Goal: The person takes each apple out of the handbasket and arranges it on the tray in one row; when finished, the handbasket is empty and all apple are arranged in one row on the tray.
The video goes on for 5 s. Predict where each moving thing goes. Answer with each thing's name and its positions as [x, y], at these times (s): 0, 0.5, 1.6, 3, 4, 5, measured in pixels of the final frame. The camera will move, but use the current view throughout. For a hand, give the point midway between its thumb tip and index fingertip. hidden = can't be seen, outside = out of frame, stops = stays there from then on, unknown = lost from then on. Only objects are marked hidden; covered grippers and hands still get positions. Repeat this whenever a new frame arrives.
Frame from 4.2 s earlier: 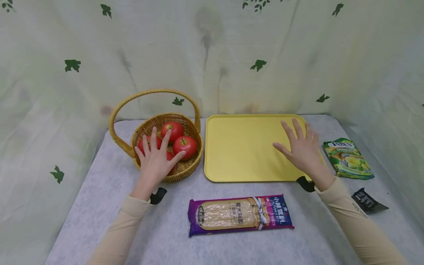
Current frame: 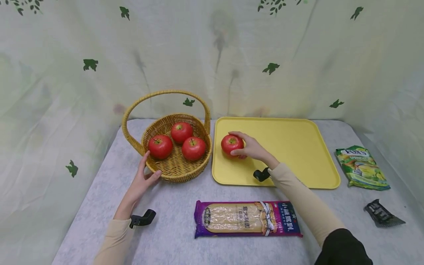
red apple: [194, 149] [194, 149] [193, 149] [196, 140] [263, 145] [259, 147]
right hand: [223, 143] [224, 139] [184, 142] [186, 141] [253, 143] [245, 134]

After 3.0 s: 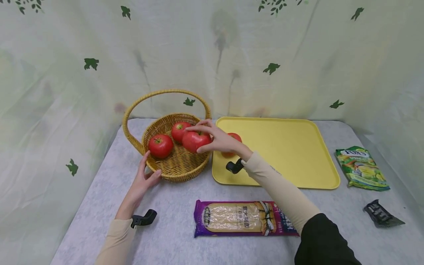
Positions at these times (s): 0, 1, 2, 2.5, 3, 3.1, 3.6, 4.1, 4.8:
red apple: [196, 140] [263, 145] [259, 147] stops
right hand: [187, 140] [253, 143] [245, 134] [198, 138] [177, 134] [176, 133] [172, 128] stops

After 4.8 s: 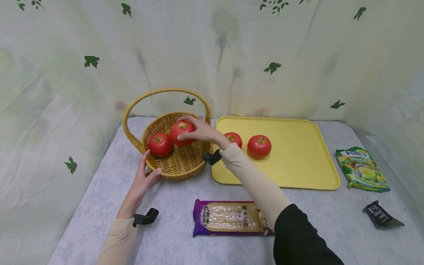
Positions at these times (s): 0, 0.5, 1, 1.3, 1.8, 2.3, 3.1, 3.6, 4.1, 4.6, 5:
red apple: [182, 133] [226, 138] [286, 140] [291, 149] [287, 149] stops
right hand: [173, 129] [217, 134] [278, 135] [283, 144] [279, 144] [279, 141] [214, 139] [169, 143] [161, 140] [151, 143] [151, 146]

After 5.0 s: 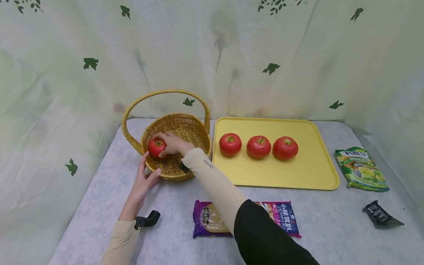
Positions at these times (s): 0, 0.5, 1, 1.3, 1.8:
red apple: [158, 149] [164, 147] [174, 138] [205, 140] [273, 137]
right hand: [150, 147] [153, 145] [165, 135] [197, 138] [266, 133]

